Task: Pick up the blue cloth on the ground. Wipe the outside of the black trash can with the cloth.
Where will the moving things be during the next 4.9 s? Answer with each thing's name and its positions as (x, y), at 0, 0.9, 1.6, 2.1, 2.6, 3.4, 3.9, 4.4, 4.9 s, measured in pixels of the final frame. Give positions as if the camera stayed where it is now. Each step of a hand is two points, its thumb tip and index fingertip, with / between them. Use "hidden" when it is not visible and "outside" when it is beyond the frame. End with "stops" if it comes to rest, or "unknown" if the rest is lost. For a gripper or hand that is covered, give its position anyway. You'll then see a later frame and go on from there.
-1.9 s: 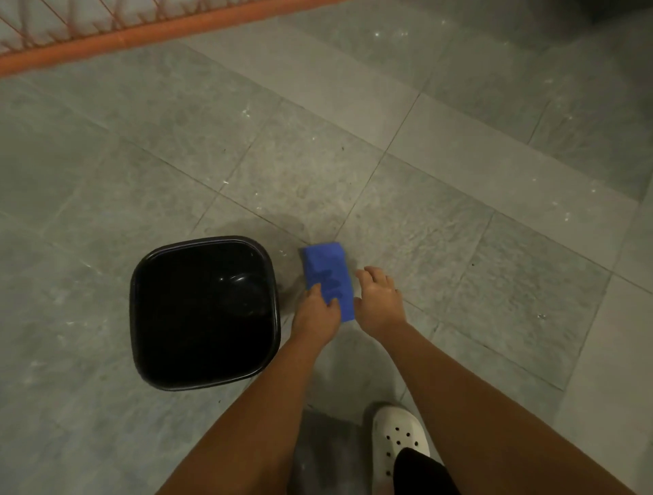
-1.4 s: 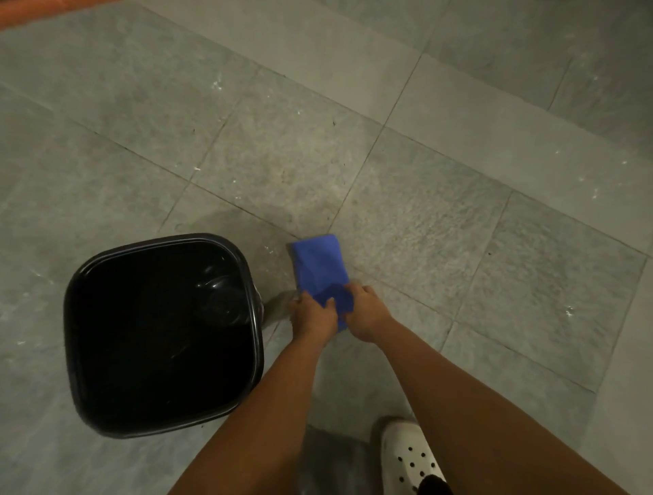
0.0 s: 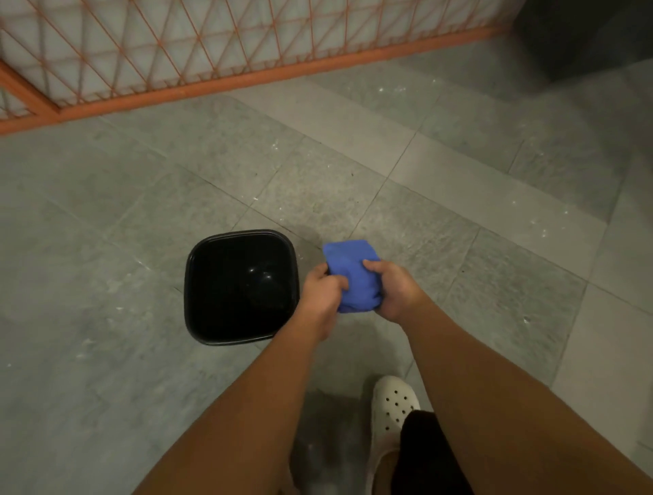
blue cloth: (353, 276) (347, 283) (337, 292) (324, 301) (314, 307) (289, 290) (276, 287) stops
black trash can: (242, 287) (242, 287) (235, 284) (217, 280) (239, 291) (237, 288) stops
left hand: (352, 286)/(352, 269) (311, 280)/(294, 274) (294, 292)/(280, 285) (241, 270)/(235, 266) (219, 265)/(223, 273) (219, 265)/(218, 254) (216, 264)/(216, 251) stops
right hand: (360, 264)/(351, 268) (345, 261)/(341, 257) (343, 285)/(344, 266) (331, 278)/(337, 271) (319, 301)/(325, 289) (295, 308)/(298, 285) (286, 305)/(285, 280) (291, 297)/(288, 274) (289, 299)/(289, 276)

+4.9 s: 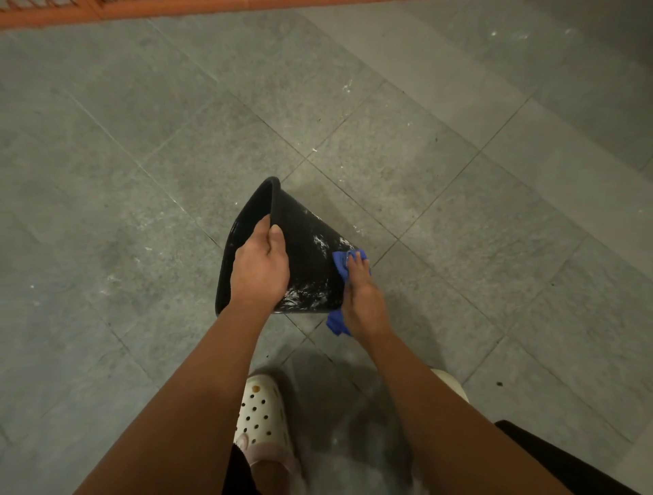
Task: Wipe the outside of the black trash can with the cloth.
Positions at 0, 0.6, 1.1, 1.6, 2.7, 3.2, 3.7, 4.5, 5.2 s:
blue cloth: (344, 262) (346, 273) (323, 269) (320, 263) (321, 253) (318, 251) (318, 256) (310, 234) (307, 245)
left hand: (274, 223)/(275, 212) (287, 220)/(289, 209) (280, 220)/(285, 211) (282, 220)/(282, 209) (281, 220)/(285, 210) (285, 227)/(302, 221) (288, 237)/(307, 226) (287, 242)/(295, 237) (277, 228)/(278, 204)
right hand: (349, 281)/(351, 253) (352, 292)/(347, 269) (329, 289)/(325, 267) (327, 280)/(320, 259) (316, 261)/(316, 261) (307, 256)/(322, 261) (321, 251)/(326, 251) (322, 257)/(308, 221) (323, 274)/(310, 240)

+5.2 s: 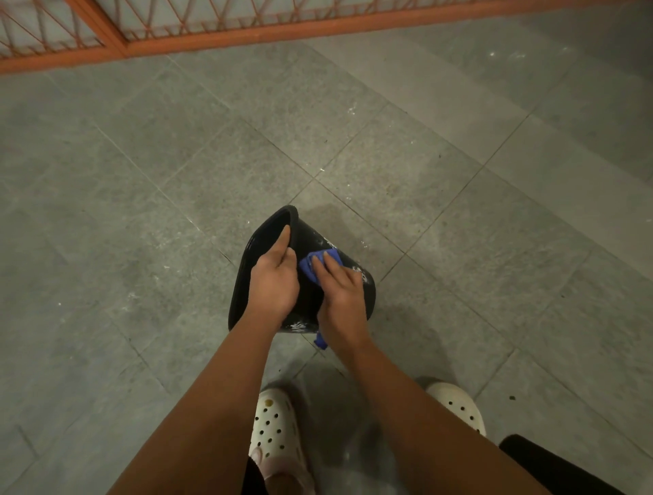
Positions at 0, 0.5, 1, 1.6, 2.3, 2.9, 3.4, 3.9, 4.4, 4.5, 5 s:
blue cloth: (316, 263) (322, 269) (334, 270) (334, 278) (338, 284) (336, 273) (342, 279) (351, 283) (348, 284) (343, 279) (340, 270)
left hand: (288, 248)/(288, 225) (284, 253)/(291, 239) (285, 254)/(291, 239) (294, 246)/(300, 259) (280, 246)/(287, 235) (276, 247)/(284, 240) (274, 250)/(281, 241) (279, 247)/(286, 241) (278, 246)/(288, 237) (275, 247)/(282, 238) (281, 251)/(292, 244)
right hand: (331, 290)/(319, 258) (335, 287)/(330, 257) (338, 290)/(329, 261) (330, 293)/(322, 277) (334, 321)/(338, 283) (337, 281)/(341, 263) (348, 301)/(346, 266) (347, 296)/(351, 276) (346, 303)/(354, 276) (342, 298)/(347, 270) (344, 276)/(348, 252)

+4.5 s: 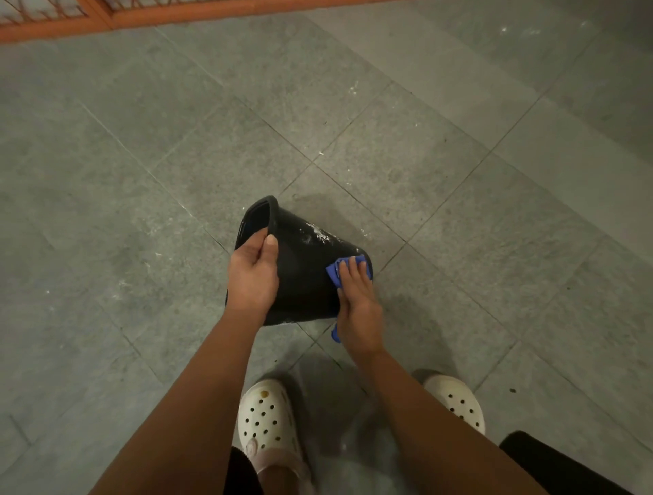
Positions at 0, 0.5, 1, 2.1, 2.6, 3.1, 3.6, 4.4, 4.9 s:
blue cloth: (342, 269) (339, 260) (349, 264) (351, 268) (348, 270) (349, 268) (348, 265) (326, 261) (323, 253)
left hand: (269, 234)/(278, 225) (276, 239)/(288, 231) (274, 241)/(285, 236) (280, 234)/(289, 246) (286, 224)/(292, 251) (281, 224)/(292, 244) (286, 225)/(297, 246) (293, 227)/(309, 248) (293, 225)/(307, 246)
right hand: (341, 289)/(346, 260) (343, 265)/(348, 241) (358, 273)/(357, 245) (357, 275)/(354, 257) (360, 287)/(356, 255) (360, 281)/(356, 252) (356, 277)/(357, 248) (336, 275)/(330, 249) (333, 270)/(329, 240)

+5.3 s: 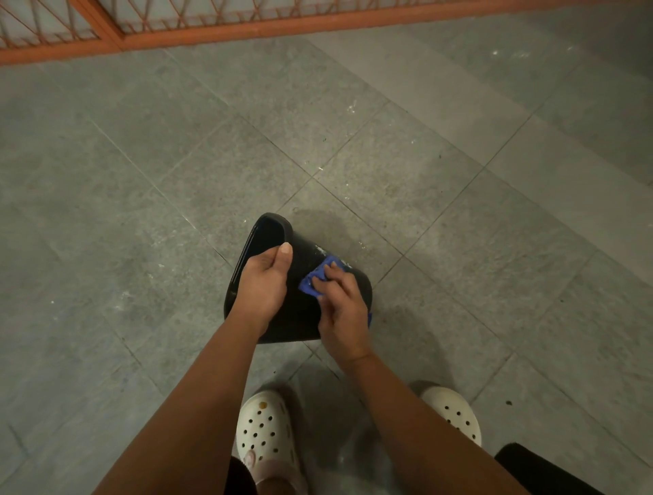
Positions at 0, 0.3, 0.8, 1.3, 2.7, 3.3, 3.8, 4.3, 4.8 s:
blue cloth: (319, 276) (323, 273) (322, 268) (317, 270) (311, 253) (323, 258) (314, 268) (313, 265) (329, 276)
black trash can: (294, 285) (294, 282) (295, 284) (306, 308) (303, 273) stops
left hand: (287, 241)/(304, 258) (289, 236)/(298, 262) (287, 243)/(300, 262) (290, 261)/(305, 275) (295, 242)/(313, 258) (298, 250)/(310, 248) (289, 246)/(308, 255) stops
right hand: (322, 290)/(315, 277) (328, 287)/(330, 266) (328, 289)/(327, 263) (326, 285)/(322, 261) (316, 269)/(313, 241) (331, 275)/(330, 247) (318, 293)/(316, 261) (322, 282)/(317, 254) (335, 292)/(335, 265)

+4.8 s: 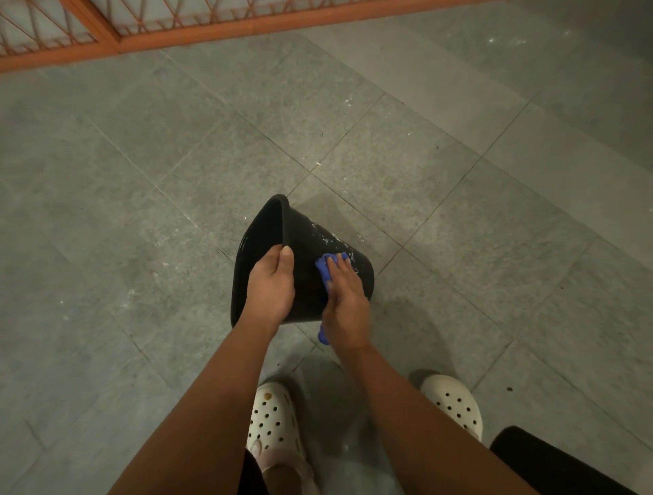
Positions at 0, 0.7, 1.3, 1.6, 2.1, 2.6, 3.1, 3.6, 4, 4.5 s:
blue cloth: (326, 268) (326, 269) (345, 271) (338, 265) (356, 273) (355, 274) (345, 265) (346, 268) (339, 269) (350, 272)
left hand: (286, 244)/(302, 249) (289, 241)/(275, 213) (288, 242)/(277, 215) (281, 242)/(272, 216) (288, 243)/(282, 217) (294, 243)/(286, 214) (288, 249)/(291, 220) (285, 247)/(283, 215) (281, 252)/(281, 219) (293, 261)/(289, 222)
right hand: (333, 283)/(333, 257) (332, 287)/(331, 258) (353, 288)/(353, 257) (344, 277)/(343, 253) (364, 284)/(363, 260) (363, 285)/(361, 264) (350, 274)/(353, 248) (356, 284)/(356, 253) (351, 286)/(350, 251) (357, 295)/(362, 254)

